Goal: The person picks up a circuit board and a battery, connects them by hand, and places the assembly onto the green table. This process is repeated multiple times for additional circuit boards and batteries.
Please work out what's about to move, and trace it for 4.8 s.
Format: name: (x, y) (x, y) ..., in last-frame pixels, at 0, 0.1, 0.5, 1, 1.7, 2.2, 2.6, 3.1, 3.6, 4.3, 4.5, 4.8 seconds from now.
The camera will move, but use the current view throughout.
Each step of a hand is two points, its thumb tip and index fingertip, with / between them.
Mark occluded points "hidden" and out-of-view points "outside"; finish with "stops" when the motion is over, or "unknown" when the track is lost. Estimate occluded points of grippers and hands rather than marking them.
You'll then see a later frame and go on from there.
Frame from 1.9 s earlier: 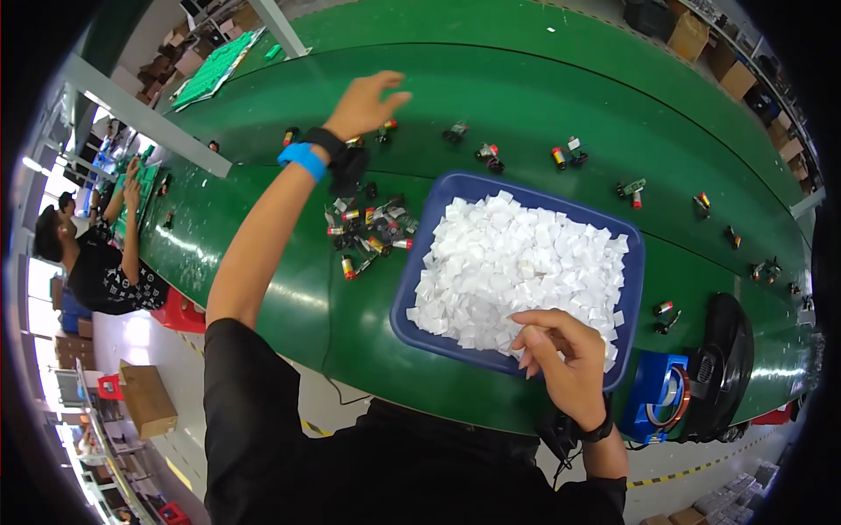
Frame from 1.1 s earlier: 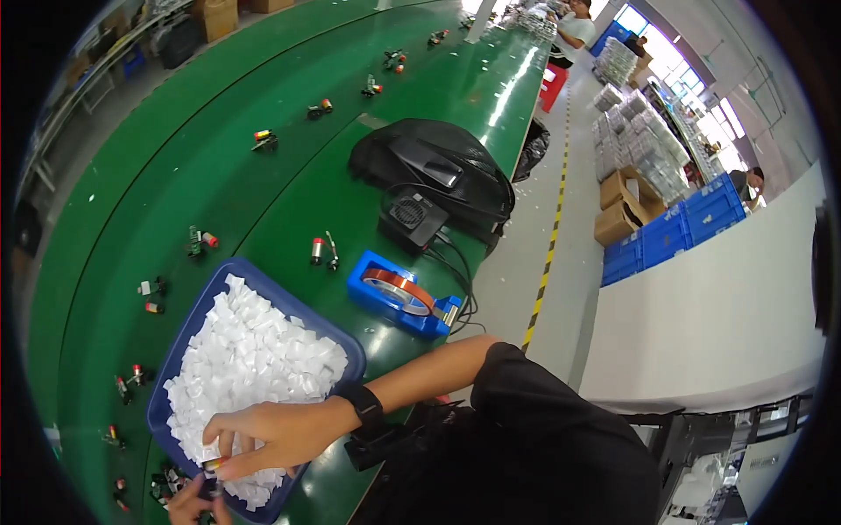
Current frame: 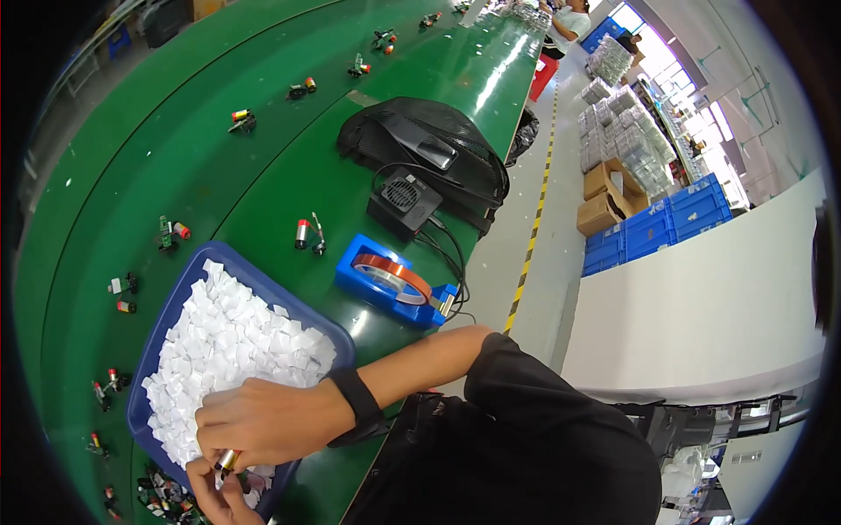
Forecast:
circuit board with battery: (226, 465) (227, 472) (212, 488) (213, 479) (206, 476) (210, 471) (94, 440) (106, 475) stops
circuit board with battery: (97, 445) (97, 445) (97, 445) (97, 445) (97, 445) (97, 445) (97, 445) (99, 447) (110, 477) (207, 452) (213, 447) (202, 441)
left hand: (226, 466)/(217, 454) (229, 477)/(222, 458) (223, 461)/(228, 438) (259, 468)/(234, 440) (243, 472)/(206, 452) (240, 466)/(206, 454) (99, 420)/(100, 413) (92, 444)/(94, 455) (133, 489)/(126, 498) (226, 468)/(202, 449) (232, 455)/(221, 446) (216, 449)/(209, 446)
right hand: (239, 467)/(224, 452) (243, 473)/(227, 459) (262, 467)/(236, 473) (251, 446)/(230, 454) (244, 465)/(232, 448) (242, 456)/(234, 452) (243, 453)/(223, 446) (250, 448)/(231, 448) (251, 460)/(236, 457) (236, 434)/(229, 422) (241, 432)/(232, 420) (237, 421)/(215, 407)

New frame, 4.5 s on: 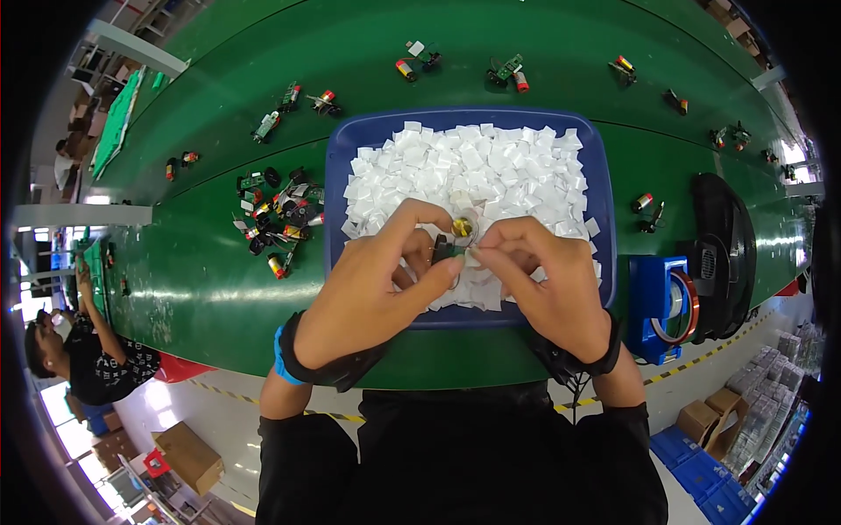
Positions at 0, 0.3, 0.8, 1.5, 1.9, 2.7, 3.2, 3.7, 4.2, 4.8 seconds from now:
circuit board with battery: (453, 240) (448, 224) (473, 268) (451, 264) (452, 255) (461, 265) (460, 258) (412, 279) (465, 309) (337, 48)
left hand: (451, 263)/(446, 245) (440, 242)/(434, 231) (451, 267)/(453, 251) (444, 272)/(461, 243) (440, 271)/(462, 240) (462, 293)/(474, 254) (451, 282)/(453, 238) (414, 305)/(418, 270) (411, 290)/(401, 280) (327, 39)/(312, 50)
right hand: (487, 260)/(496, 244) (504, 252)/(505, 222) (482, 284)/(476, 245) (478, 299)/(469, 276) (483, 276)/(481, 262) (483, 274)/(486, 267) (476, 290)/(493, 266) (457, 304)/(451, 262) (445, 331)/(445, 283) (519, 367)/(523, 351)

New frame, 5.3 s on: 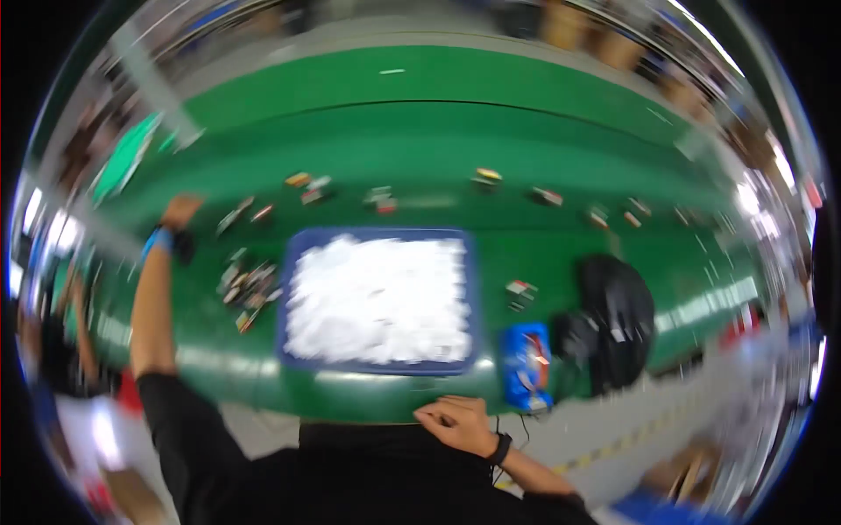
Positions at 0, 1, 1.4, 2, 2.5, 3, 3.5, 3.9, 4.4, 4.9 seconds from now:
circuit board with battery: (227, 222) (213, 224) (188, 229) (295, 292) (335, 281) (330, 299) (318, 296) (317, 291) (326, 298) (314, 323)
left hand: (192, 213)/(200, 200) (231, 228)/(224, 215) (212, 230)/(207, 218) (310, 328)/(311, 315) (340, 321)/(355, 310) (342, 340)/(355, 324) (339, 345)/(346, 319) (344, 342)/(348, 317) (339, 344)/(338, 310) (318, 324)/(319, 307)
right hand: (421, 412)/(425, 411) (450, 390)/(456, 392) (452, 391)/(456, 393) (347, 328)/(344, 302) (371, 317)/(375, 290) (382, 329)/(376, 310) (375, 338)/(361, 312) (369, 339)/(356, 313) (347, 343)/(359, 323) (333, 321)/(340, 322)

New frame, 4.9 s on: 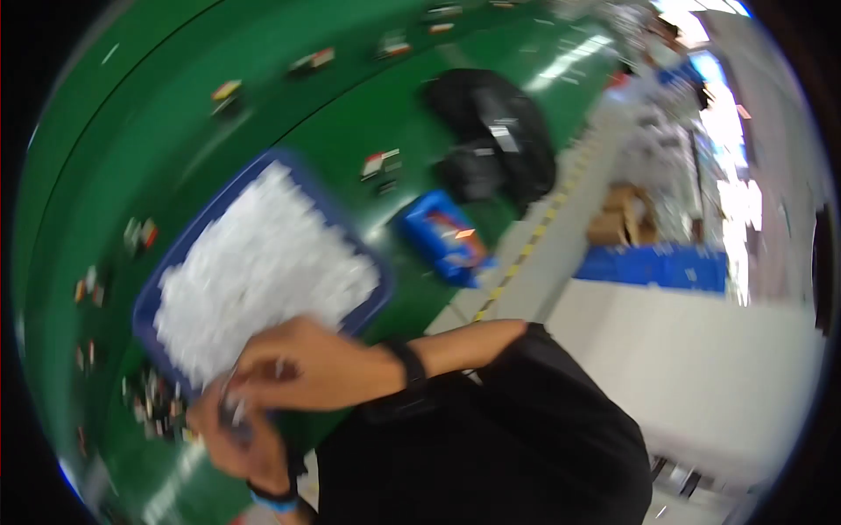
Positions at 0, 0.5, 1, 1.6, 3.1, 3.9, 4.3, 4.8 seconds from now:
circuit board with battery: (236, 409) (248, 376) (142, 408) (82, 421) stops
circuit board with battery: (92, 352) (92, 352) (92, 352) (92, 352) (271, 365) (253, 369) (273, 368) (294, 375)
left hand: (237, 395)/(221, 383) (261, 375)/(236, 354) (95, 430)/(77, 408) (86, 345)/(92, 357) (279, 385)/(270, 371) (246, 378)/(241, 366) (270, 374)/(269, 366) (298, 387)/(286, 368)
right hand: (247, 397)/(252, 384) (279, 381)/(283, 368) (305, 373)/(292, 359) (315, 361)/(299, 354) (308, 360)/(304, 348) (295, 344)/(293, 320) (297, 384)/(285, 360) (311, 380)/(301, 357)

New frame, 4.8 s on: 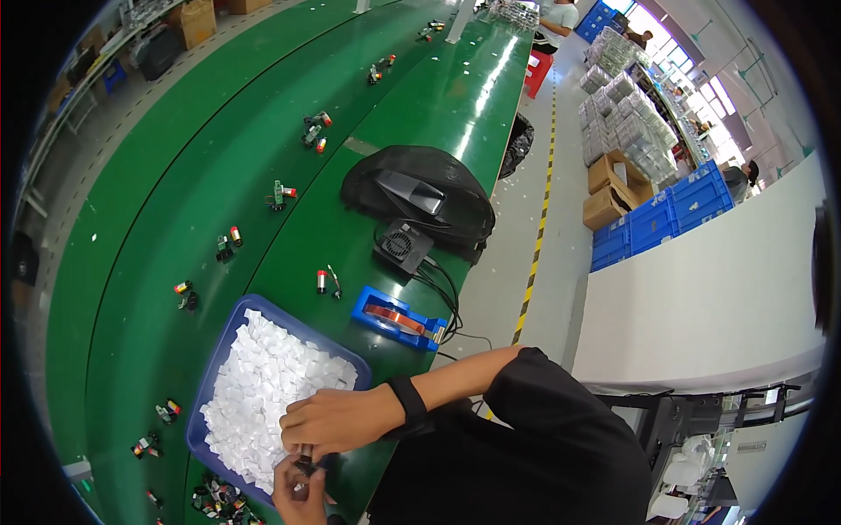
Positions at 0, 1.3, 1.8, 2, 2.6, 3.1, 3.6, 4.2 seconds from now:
circuit board with battery: (305, 461) (264, 475) (263, 473) (260, 475) (267, 483) (270, 494) (284, 504) (153, 506)
left hand: (314, 470)/(303, 458) (287, 472)/(268, 446) (302, 473)/(268, 453) (294, 469)/(271, 449) (290, 483)/(266, 470) (302, 489)/(288, 474) (316, 496)/(310, 482) (149, 494)/(147, 500)
right hand: (318, 462)/(304, 447) (303, 457)/(282, 459) (293, 448)/(271, 454) (294, 458)/(273, 460) (300, 478)/(284, 461) (314, 489)/(284, 476) (337, 492)/(300, 488) (324, 447)/(298, 445)

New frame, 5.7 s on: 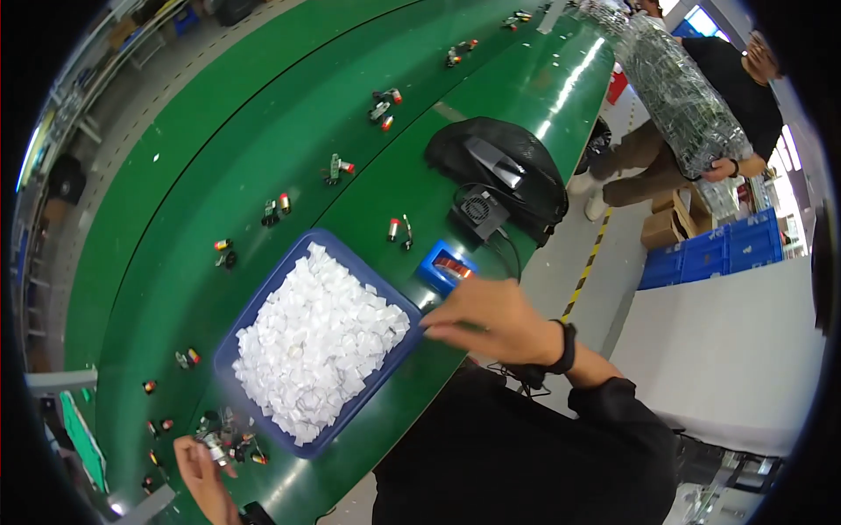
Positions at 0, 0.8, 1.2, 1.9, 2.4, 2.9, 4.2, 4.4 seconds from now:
circuit board with battery and white pad: (214, 446) (298, 452) (322, 405) (321, 415) (317, 420) (317, 407) (346, 410) (342, 396)
left hand: (191, 442)/(191, 438) (279, 473)/(279, 474) (334, 427)/(328, 426) (305, 426)/(315, 420) (320, 432)/(321, 427) (297, 430)/(291, 420) (329, 437)/(306, 409) (321, 425)/(303, 397)
right hand: (433, 340)/(428, 329) (352, 462)/(332, 445) (344, 417)/(345, 411) (345, 413)/(342, 404) (352, 421)/(344, 416) (320, 359)/(309, 350) (338, 418)/(316, 415) (337, 413)/(320, 414)

